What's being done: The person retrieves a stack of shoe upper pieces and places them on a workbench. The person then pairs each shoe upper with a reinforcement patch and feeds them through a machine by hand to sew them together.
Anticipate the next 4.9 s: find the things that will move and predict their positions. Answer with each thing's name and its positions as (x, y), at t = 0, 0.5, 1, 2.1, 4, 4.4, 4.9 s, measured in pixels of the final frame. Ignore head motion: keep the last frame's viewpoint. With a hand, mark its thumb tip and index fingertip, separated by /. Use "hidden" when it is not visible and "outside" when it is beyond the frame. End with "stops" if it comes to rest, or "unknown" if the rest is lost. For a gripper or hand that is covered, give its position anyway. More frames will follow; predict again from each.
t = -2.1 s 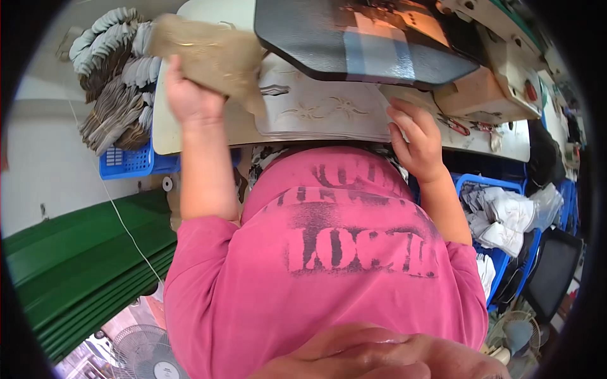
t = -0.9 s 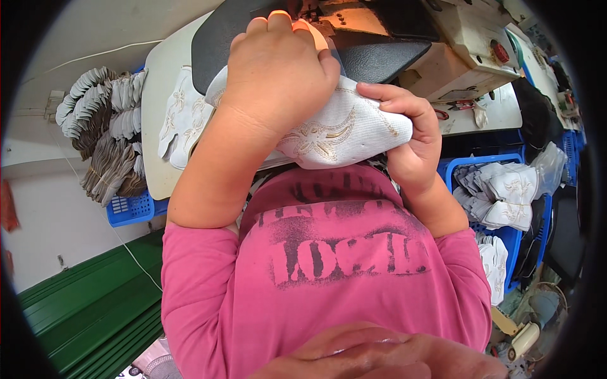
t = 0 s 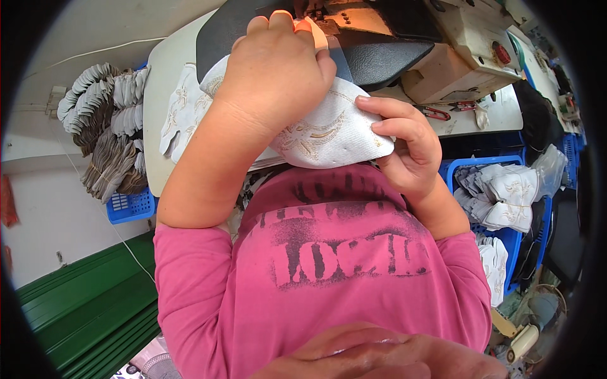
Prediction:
white embroidered shoe upper: (305, 121) (287, 115) (278, 103) (297, 59) (226, 11) (233, 73) (291, 125)
left hand: (316, 48)/(300, 34) (309, 48)/(299, 27) (302, 45)/(300, 25) (294, 49)/(295, 39) (265, 31)/(266, 21) (306, 105)/(302, 69) (295, 68)/(303, 47)
right hand: (366, 137)/(372, 126) (361, 140)/(360, 130) (354, 129)/(353, 122) (377, 53)/(371, 51) (342, 114)/(336, 106) (311, 191)/(281, 175) (345, 171)/(314, 158)

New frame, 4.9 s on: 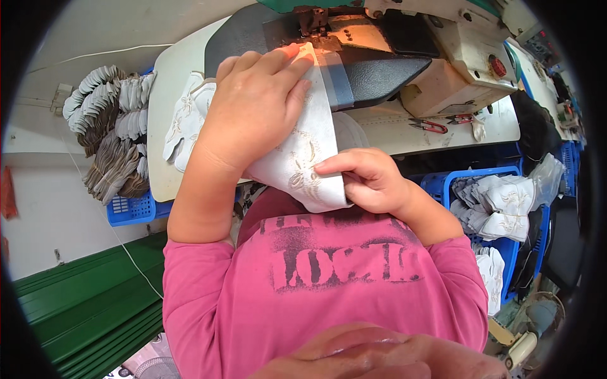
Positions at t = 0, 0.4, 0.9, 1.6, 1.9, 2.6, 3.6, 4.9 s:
white embroidered shoe upper: (294, 137) (315, 133) (297, 132) (303, 110) (309, 89) (284, 40) (228, 57) (190, 115)
left hand: (300, 83)/(308, 62) (308, 62)/(304, 45) (302, 63)/(305, 46) (300, 63)/(298, 53) (303, 67)/(299, 48) (295, 54)/(278, 34) (258, 115)/(250, 81) (211, 148)/(215, 133)
right hand: (344, 183)/(315, 170) (354, 180)/(346, 146) (333, 193)/(322, 178) (347, 175)/(340, 164) (348, 143)/(342, 130) (332, 112)/(329, 100) (335, 163)/(328, 148) (345, 160)/(340, 149)

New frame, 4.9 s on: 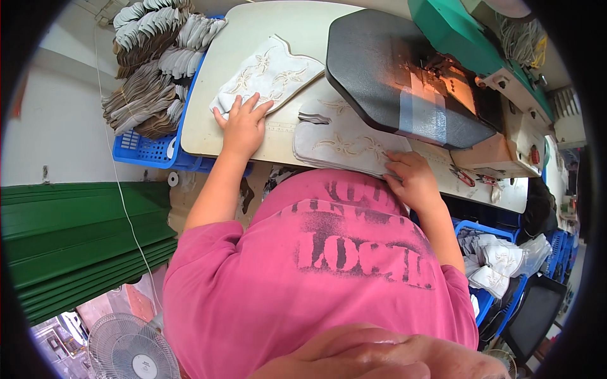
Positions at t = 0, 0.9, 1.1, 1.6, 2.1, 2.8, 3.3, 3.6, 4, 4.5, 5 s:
white embroidered shoe upper: (349, 137) (349, 137) (349, 137) (349, 137) (349, 137) (363, 141) (305, 113) (311, 59) (366, 136) (389, 145) (371, 135)
left hand: (260, 118)/(271, 104) (225, 101)/(216, 87) (213, 98)/(204, 84) (222, 104)/(218, 92) (245, 114)/(248, 107) (363, 171)/(375, 157) (312, 79)/(326, 72) (295, 81)/(317, 63) (388, 92)/(404, 77) (423, 97)/(414, 82) (420, 96)/(413, 77)
right hand: (389, 178)/(389, 167) (391, 180)/(392, 163) (391, 179)/(392, 163) (391, 179)/(392, 163) (391, 178)/(391, 162) (394, 173)/(394, 166) (407, 152)/(414, 140) (418, 166)/(425, 159) (395, 181)/(400, 169) (433, 174)/(443, 160) (413, 176)/(421, 164)

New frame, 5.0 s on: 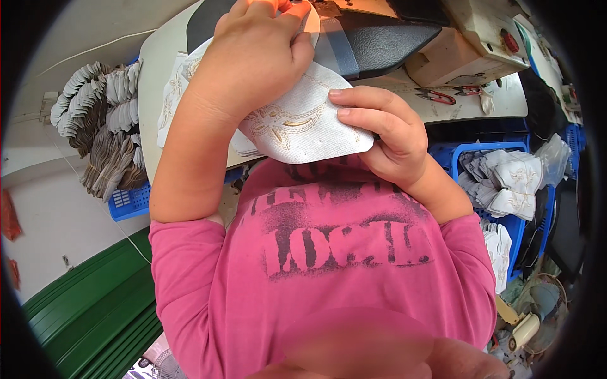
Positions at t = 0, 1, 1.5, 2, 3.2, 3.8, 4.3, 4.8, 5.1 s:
white embroidered shoe upper: (280, 106) (289, 80) (303, 54) (268, 44) (279, 29) (287, 15) (283, 55) (278, 100) (305, 106)
left hand: (307, 35)/(298, 19) (305, 32)/(294, 18) (317, 38)/(301, 27) (261, 27)/(267, 12) (285, 44)/(290, 25) (286, 33)/(289, 19) (264, 3)/(262, 0) (286, 49)/(298, 30) (308, 40)/(302, 15)
right hand: (346, 129)/(338, 114) (375, 83)/(363, 70) (387, 31)/(382, 27) (350, 61)/(348, 59) (357, 66)/(341, 59) (358, 61)/(336, 54) (369, 62)/(344, 57) (340, 164)/(292, 161) (371, 163)/(342, 128)

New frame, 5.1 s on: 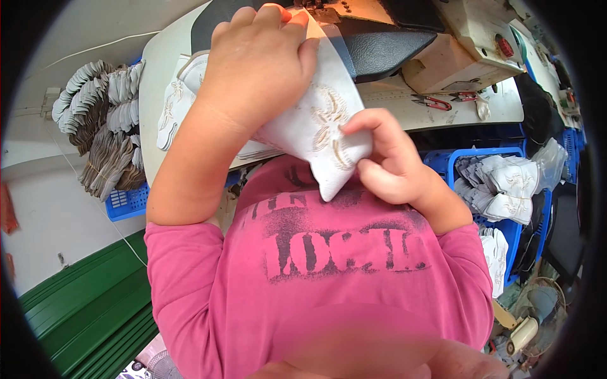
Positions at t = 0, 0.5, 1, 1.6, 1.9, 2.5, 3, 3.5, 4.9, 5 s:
white embroidered shoe upper: (303, 109) (290, 111) (298, 103) (303, 64) (301, 43) (264, 13) (240, 23) (187, 33) (184, 100) (184, 100)
white embroidered shoe upper: (298, 122) (298, 122) (298, 122) (298, 122) (298, 122) (298, 122) (298, 122) (298, 122) (280, 116) (280, 116)
left hand: (308, 44)/(303, 21) (310, 41)/(307, 21) (314, 41)/(303, 29) (300, 39)/(293, 18) (301, 43)/(290, 21) (279, 12)/(262, 12) (244, 19)/(237, 12) (225, 36)/(217, 22) (203, 119)/(210, 103) (202, 119)/(211, 103)
right hand: (367, 164)/(339, 130) (362, 179)/(326, 165) (349, 176)/(335, 165) (348, 113)/(338, 98) (340, 87)/(332, 76) (334, 84)/(330, 72) (341, 143)/(337, 131) (345, 138)/(341, 122) (358, 126)/(354, 117) (357, 126)/(353, 118)

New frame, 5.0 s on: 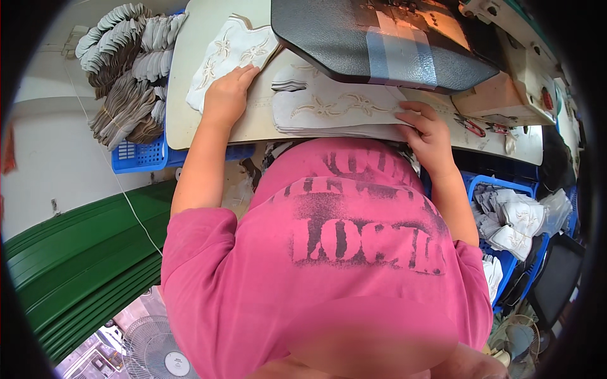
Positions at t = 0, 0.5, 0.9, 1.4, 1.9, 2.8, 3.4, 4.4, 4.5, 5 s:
white embroidered shoe upper: (230, 59) (242, 53) (242, 53) (242, 53) (242, 53) (242, 53) (242, 53) (242, 53) (242, 53) hidden
white embroidered shoe upper: (337, 99) (341, 155) (335, 99) (371, 98) (365, 88) (360, 78) (372, 72) (373, 35) (372, 28) (379, 10)
left hand: (242, 83)/(255, 69) (314, 109)/(332, 94) (350, 36)/(340, 2) (392, 34)/(395, 17) (379, 25)/(387, 12) (374, 27)/(370, 14) (391, 33)/(384, 19) (371, 17)/(379, 3) (376, 19)/(386, 12) (375, 39)/(380, 21)
right hand: (401, 129)/(398, 120) (383, 225)/(380, 227) (386, 169)/(383, 162) (418, 151)/(425, 141) (407, 153)/(413, 139) (406, 143)/(407, 131) (430, 116)/(436, 104) (439, 72)/(440, 61) (439, 70)/(441, 61) (422, 77)/(427, 66)

